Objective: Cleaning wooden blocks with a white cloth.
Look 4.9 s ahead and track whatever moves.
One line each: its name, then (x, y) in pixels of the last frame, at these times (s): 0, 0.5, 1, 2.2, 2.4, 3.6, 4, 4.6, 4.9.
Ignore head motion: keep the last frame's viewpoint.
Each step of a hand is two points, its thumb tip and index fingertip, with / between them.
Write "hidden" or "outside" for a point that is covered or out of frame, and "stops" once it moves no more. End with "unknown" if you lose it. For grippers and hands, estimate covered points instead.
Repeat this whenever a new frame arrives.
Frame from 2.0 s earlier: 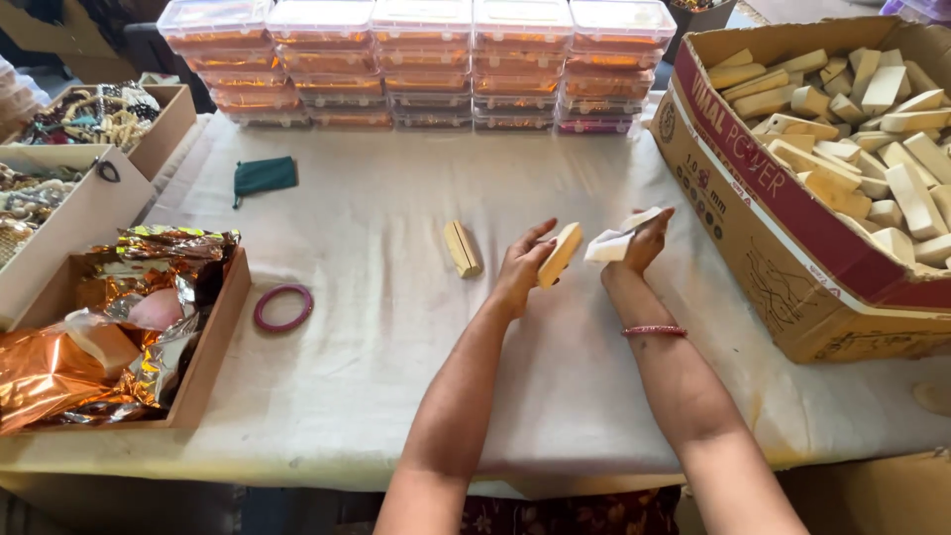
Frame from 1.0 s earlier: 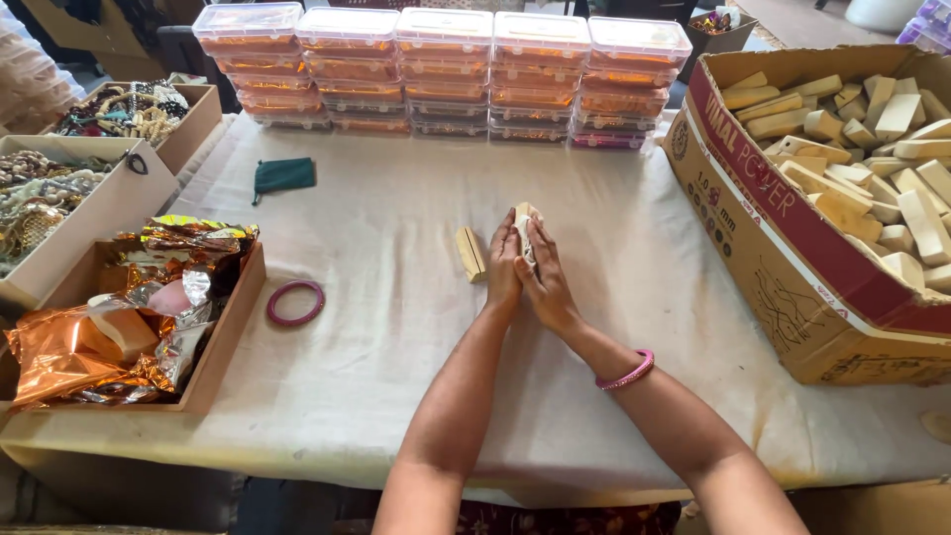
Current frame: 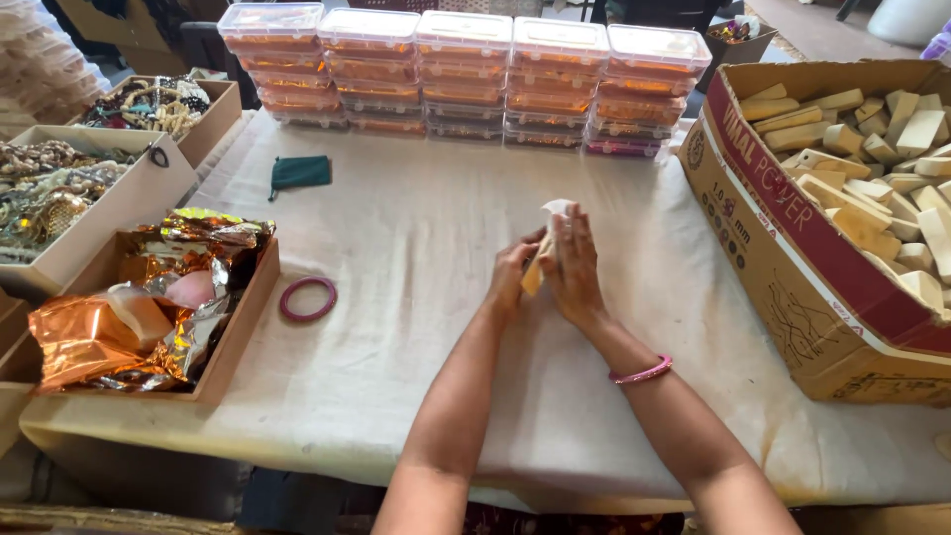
white cloth: (557, 213) (560, 249) (554, 236) (525, 251) (539, 246) (540, 234) (530, 223) (527, 242) (540, 238)
pale wooden block: (538, 263) (537, 260) (535, 260) (529, 273) (528, 275) hidden (517, 264) (519, 276) (531, 268)
left hand: (532, 245)/(548, 229) (536, 242)/(550, 224) (528, 233)/(547, 230) (505, 237)/(519, 222) (527, 244)/(541, 231) (484, 228)/(537, 224) (486, 223)/(539, 223) (481, 224)/(535, 222) (501, 228)/(548, 230)
right hand: (544, 253)/(560, 213) (568, 231)/(567, 216) (555, 239)/(554, 214) (502, 299)/(507, 244) (529, 267)/(548, 217) (510, 289)/(515, 237) (509, 288)/(522, 229) (526, 260)/(523, 233) (540, 250)/(553, 213)

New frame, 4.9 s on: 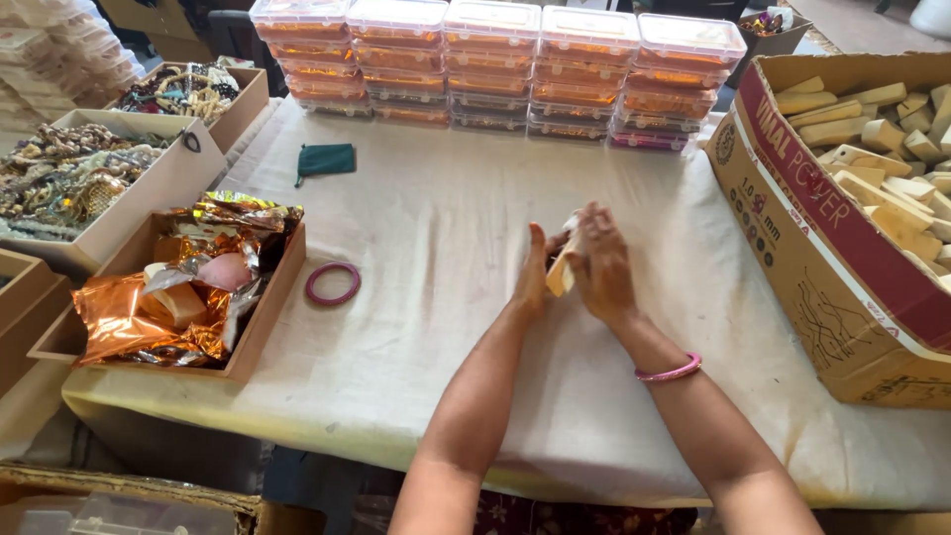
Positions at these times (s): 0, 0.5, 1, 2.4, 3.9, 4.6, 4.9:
white cloth: (571, 238) (558, 246) (539, 246) (605, 241) (558, 231) (534, 253) (580, 246)
pale wooden block: (615, 248) (615, 248) (615, 248) hidden hidden (541, 226) (567, 252)
pale wooden block: (562, 267) (552, 276) (547, 229) hidden (502, 255) stops
left hand: (531, 227)/(578, 230) (527, 222)/(560, 226) (529, 225)/(543, 217) (539, 225)/(493, 205) (519, 221)/(559, 224) (519, 223)/(531, 203) (565, 240)/(573, 224)
right hand: (571, 250)/(585, 213) (552, 260)/(556, 222) (538, 273)/(536, 237) (592, 262)/(608, 229) (548, 266)/(548, 230) (535, 279)/(521, 251) (600, 237)/(601, 205)

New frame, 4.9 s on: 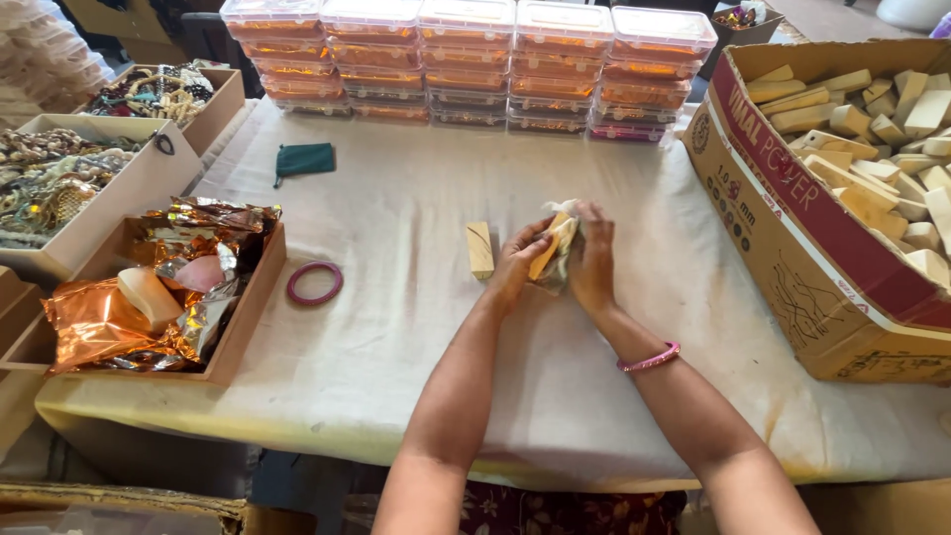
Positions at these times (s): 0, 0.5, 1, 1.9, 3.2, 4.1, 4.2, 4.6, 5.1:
white cloth: (562, 241) (557, 222) (558, 261) (597, 234) (551, 248) (577, 205) (552, 230) (567, 235) (573, 236)
pale wooden block: (548, 247) (553, 219) (514, 206) (571, 271) (533, 252) (542, 253) (526, 248) (543, 257) (543, 261)
left hand: (547, 235)/(555, 219) (538, 224)/(548, 210) (522, 227)/(513, 207) (565, 239)/(582, 232) (525, 228)/(529, 213) (536, 232)/(544, 214) (521, 232)/(528, 210) (526, 223)/(554, 222) (511, 216)/(559, 228)
right hand: (582, 232)/(582, 200) (556, 251)/(544, 236) (561, 259)/(567, 246) (585, 243)/(593, 224) (553, 271)/(545, 242) (564, 251)/(563, 225) (538, 280)/(538, 256) (561, 249)/(572, 220) (566, 253)/(571, 230)

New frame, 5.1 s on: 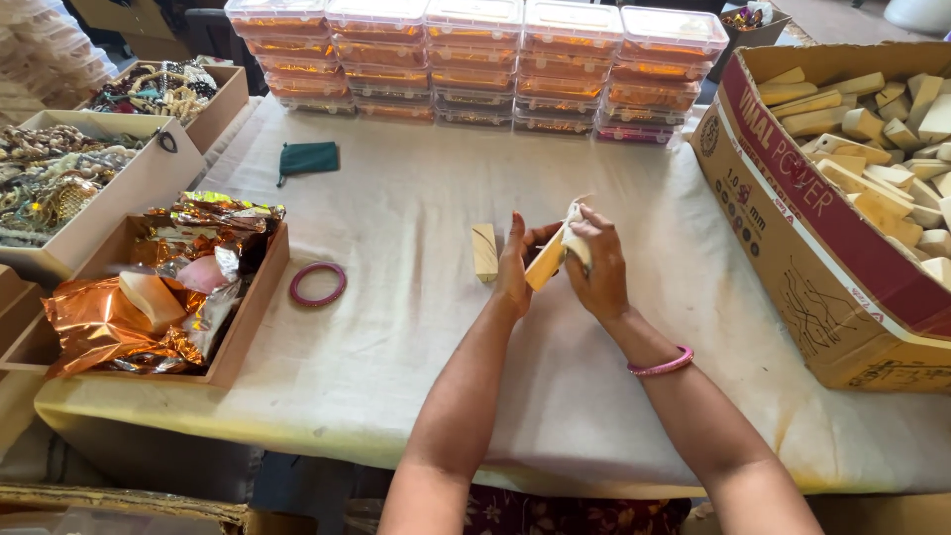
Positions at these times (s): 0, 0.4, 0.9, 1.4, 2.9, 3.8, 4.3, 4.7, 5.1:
white cloth: (576, 233) (577, 217) (577, 238) (566, 240) (533, 254) (569, 265) (586, 232) (554, 234) (524, 232)
pale wooden block: (545, 259) (563, 256) (539, 267) hidden (594, 264) (575, 249) (564, 241) (545, 261) (550, 255)
pale wooden block: (484, 251) (484, 251) (506, 233) (494, 220) hidden (503, 220) (495, 255) stops
left hand: (513, 213)/(562, 225) (557, 229)/(553, 232) (512, 245)/(493, 221) (475, 208)/(473, 201) (490, 225)/(531, 216) (514, 237)/(503, 210) (552, 237)/(548, 218) (538, 224)/(549, 225) (507, 211)/(528, 208)
right hand: (569, 250)/(574, 227) (557, 256)/(558, 235) (574, 256)/(570, 237) (571, 254)/(559, 225) (528, 299)/(516, 276) (574, 273)/(561, 252) (569, 235)/(575, 221) (549, 247)/(555, 208) (515, 293)/(510, 248)

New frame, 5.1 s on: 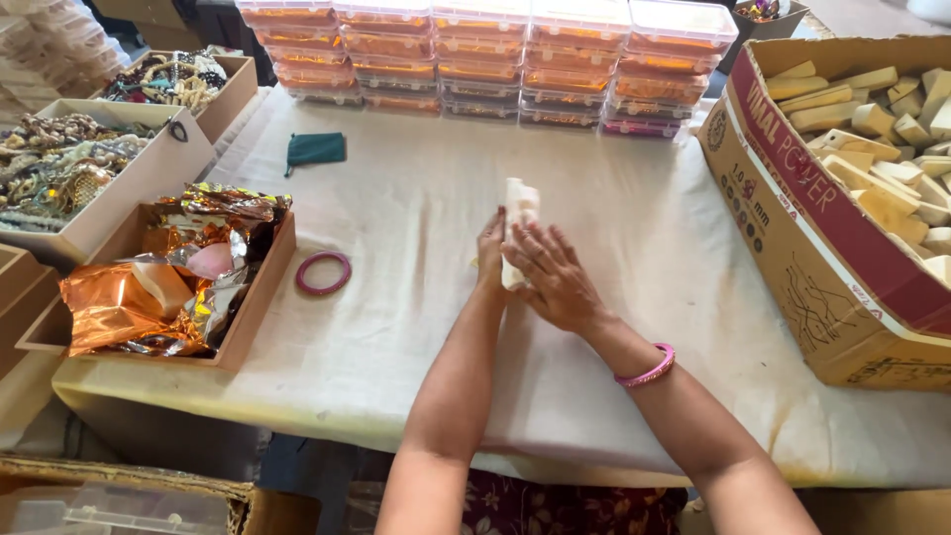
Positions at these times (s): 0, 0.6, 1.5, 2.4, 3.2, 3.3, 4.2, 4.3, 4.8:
white cloth: (519, 227) (565, 261) (536, 263) (533, 266) (536, 248) (542, 244) (543, 228) (539, 233) (528, 257)
pale wooden block: (545, 250) (553, 240) (527, 228) (535, 235) (525, 252) (531, 250) (532, 251) (531, 253) (537, 229)
left hand: (503, 206)/(524, 204) (550, 224)/(562, 228) (517, 223)/(529, 217) (523, 217)/(534, 206) (500, 211)/(535, 213) (507, 212)/(541, 216) (501, 213)/(542, 215) (497, 210)/(537, 206) (492, 207)/(541, 204)
right hand: (510, 288)/(504, 244) (577, 227)/(587, 210) (541, 275)/(527, 269) (545, 273)/(535, 260) (540, 263)/(530, 235) (554, 255)/(541, 228) (555, 239)/(544, 214) (550, 247)/(540, 221) (546, 258)/(535, 233)

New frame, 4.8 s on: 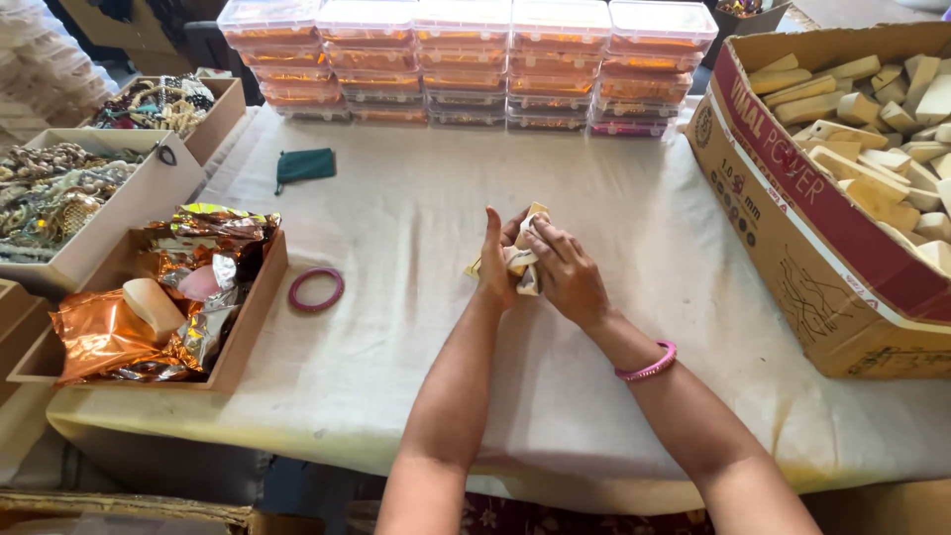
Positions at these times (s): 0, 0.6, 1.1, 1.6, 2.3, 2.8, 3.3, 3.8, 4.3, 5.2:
white cloth: (523, 257) (528, 243) (524, 243) (541, 218) (554, 215) (524, 264) (511, 269) (509, 272) (535, 256) (505, 269)
pale wooden block: (530, 229) (528, 228) (525, 230) (529, 244) (537, 246) (508, 223) (513, 226) (517, 229) (538, 232) (581, 238)
pale wooden block: (478, 262) (478, 262) (478, 262) (478, 262) (478, 262) (478, 262) (478, 262) (478, 262) (485, 244) (512, 234)
left hand: (486, 208)/(535, 203) (515, 223)/(527, 209) (509, 219)/(528, 217) (517, 223)/(533, 207) (525, 221)/(540, 209) (497, 207)/(507, 200) (499, 217)/(513, 207) (504, 222)/(518, 214) (501, 237)/(490, 222) (509, 225)/(520, 206)
right hand: (541, 257)/(529, 232) (546, 248)/(533, 230) (539, 254)/(525, 235) (555, 238)/(544, 207) (571, 237)/(558, 207) (541, 265)/(532, 258) (521, 282)/(504, 275) (521, 284)/(504, 278) (553, 260)/(543, 252) (518, 280)/(503, 272)

